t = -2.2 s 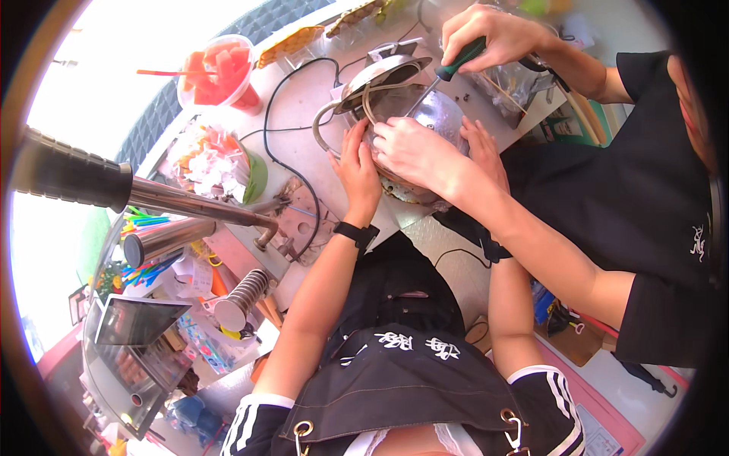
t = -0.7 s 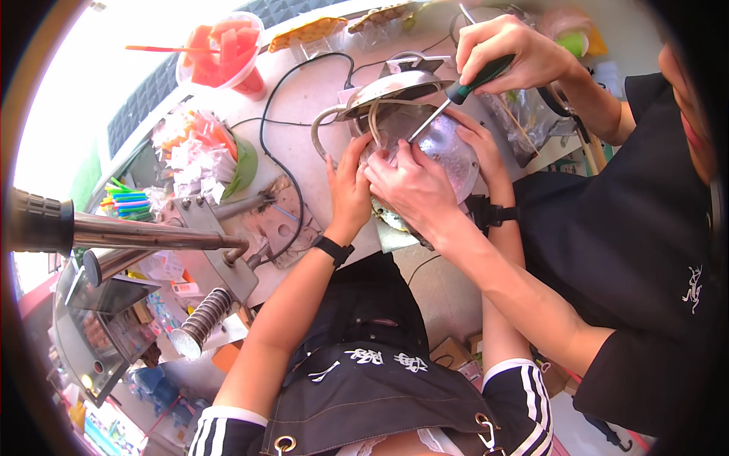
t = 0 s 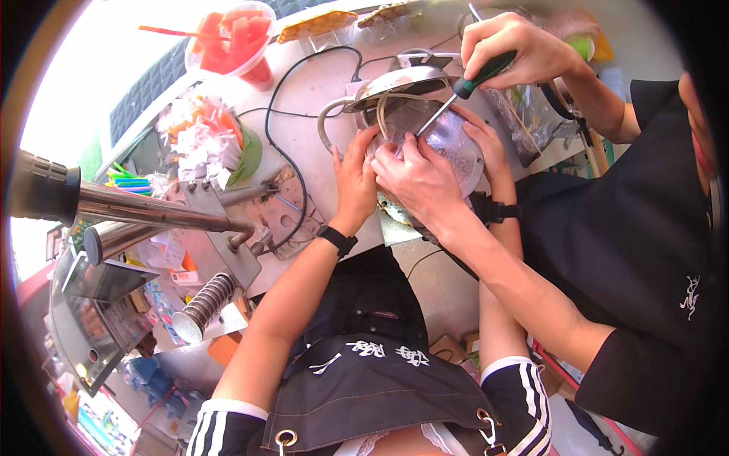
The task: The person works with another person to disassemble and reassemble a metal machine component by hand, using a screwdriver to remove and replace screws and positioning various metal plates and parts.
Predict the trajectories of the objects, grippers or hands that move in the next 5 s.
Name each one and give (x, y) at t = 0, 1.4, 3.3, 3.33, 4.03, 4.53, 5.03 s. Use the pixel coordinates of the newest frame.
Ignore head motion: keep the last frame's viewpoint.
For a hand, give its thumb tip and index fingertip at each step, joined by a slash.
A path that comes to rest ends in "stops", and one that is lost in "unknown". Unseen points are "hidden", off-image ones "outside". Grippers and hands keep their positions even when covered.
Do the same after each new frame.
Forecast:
right hand: (413, 147)/(408, 145) (413, 154)/(411, 154) (399, 164)/(387, 152) (400, 163)/(389, 151) (406, 160)/(394, 152) (400, 167)/(393, 161) (417, 144)/(411, 143)

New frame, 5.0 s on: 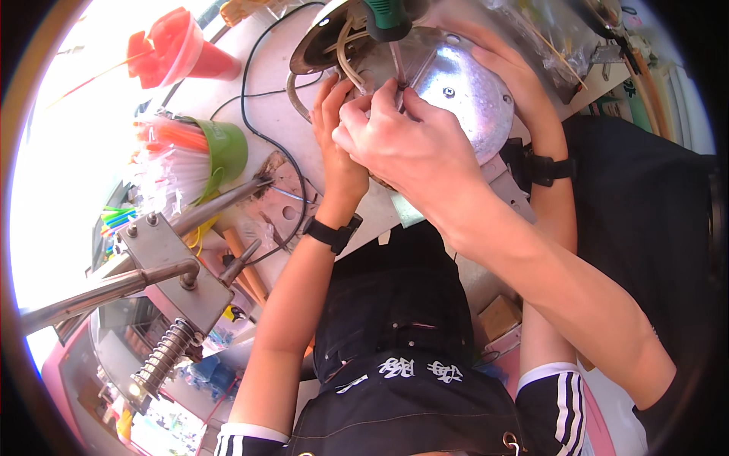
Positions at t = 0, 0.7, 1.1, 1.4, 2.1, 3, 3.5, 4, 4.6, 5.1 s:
right hand: (406, 90)/(396, 92) (414, 89)/(401, 92) (422, 104)/(410, 102) (424, 110)/(413, 106) (415, 137)/(410, 127) (414, 223)/(421, 199) (444, 183)/(427, 174) (459, 155)/(417, 148) (465, 139)/(419, 128) (453, 74)/(440, 38)

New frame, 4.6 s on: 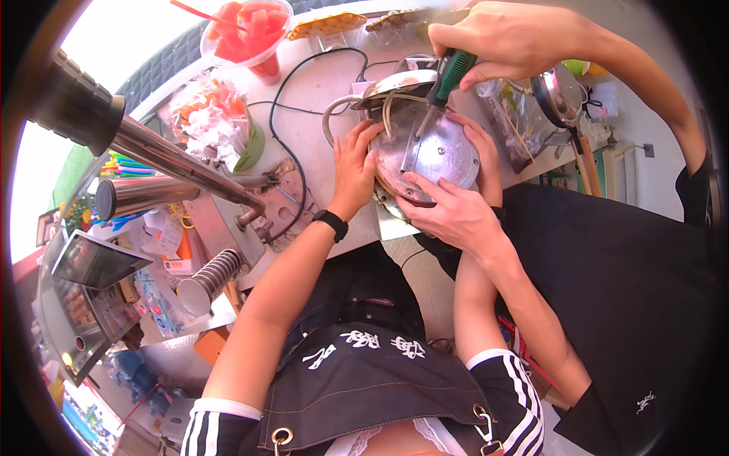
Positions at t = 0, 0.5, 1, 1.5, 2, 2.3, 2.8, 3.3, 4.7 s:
right hand: (442, 184)/(417, 170) (445, 139)/(444, 113) (441, 181)/(411, 171) stops

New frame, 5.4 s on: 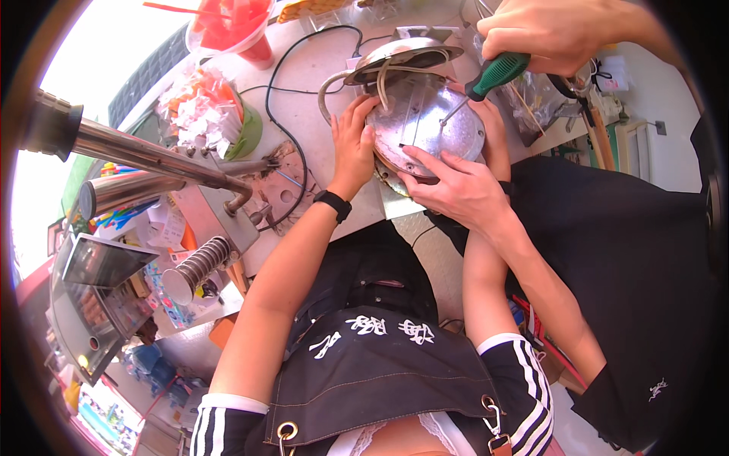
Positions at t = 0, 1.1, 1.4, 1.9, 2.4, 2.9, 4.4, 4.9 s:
domed steel cover with flexible metal conduit: (402, 57) (402, 57) (402, 57) (402, 57) (402, 57) (402, 57) (420, 48) (443, 100)
right hand: (447, 150)/(413, 140) (446, 149)/(413, 138) (443, 154)/(412, 142) (445, 151)/(414, 138) (456, 114)/(440, 96) (476, 99)/(465, 83) (468, 185)/(465, 170) (465, 182)/(462, 178)

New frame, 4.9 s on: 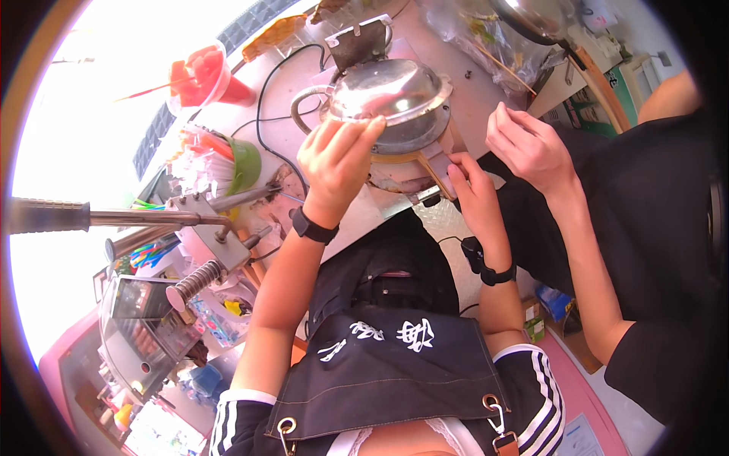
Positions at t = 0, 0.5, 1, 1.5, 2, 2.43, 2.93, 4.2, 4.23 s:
left hand: (367, 132)/(383, 118) (388, 158)/(398, 145) (386, 162)/(387, 146) (372, 151)/(347, 123) (361, 146)/(328, 113) (359, 143)/(329, 108) (361, 144)/(327, 105) (341, 122)/(346, 115) (340, 120)/(346, 115)
right hand: (449, 165)/(448, 161) (441, 168)/(447, 163) (441, 169)/(445, 163) (422, 117)/(435, 78) (419, 135)/(438, 90) (423, 129)/(439, 85) (424, 130)/(439, 86) (387, 165)/(402, 156) (380, 160)/(398, 154)

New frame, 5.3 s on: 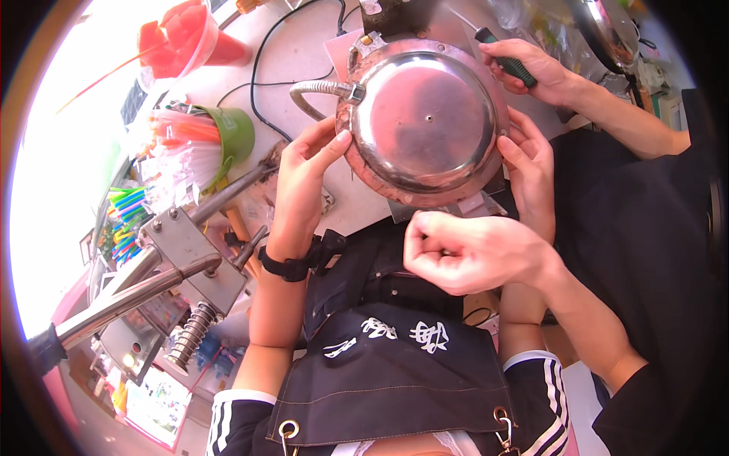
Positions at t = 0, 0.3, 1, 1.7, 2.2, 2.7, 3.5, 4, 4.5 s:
domed steel cover with flexible metal conduit: (424, 122) (424, 125) (428, 129) (428, 124) (427, 114) (427, 124) (447, 91) (445, 81) (435, 74)
left hand: (342, 131)/(349, 115) (343, 131)/(348, 115) (337, 119)/(352, 118) (351, 127)/(352, 109) (354, 118)/(361, 110) (349, 140)/(342, 112) (352, 90)/(317, 73) (351, 80)/(326, 66) (353, 80)/(355, 69)
right hand: (481, 149)/(464, 139) (501, 138)/(499, 104) (506, 145)/(506, 112) (501, 131)/(499, 113) (495, 113)/(488, 102) (438, 215)/(417, 216) (401, 163)/(412, 142) (405, 140)/(412, 126) (400, 124)/(405, 111)

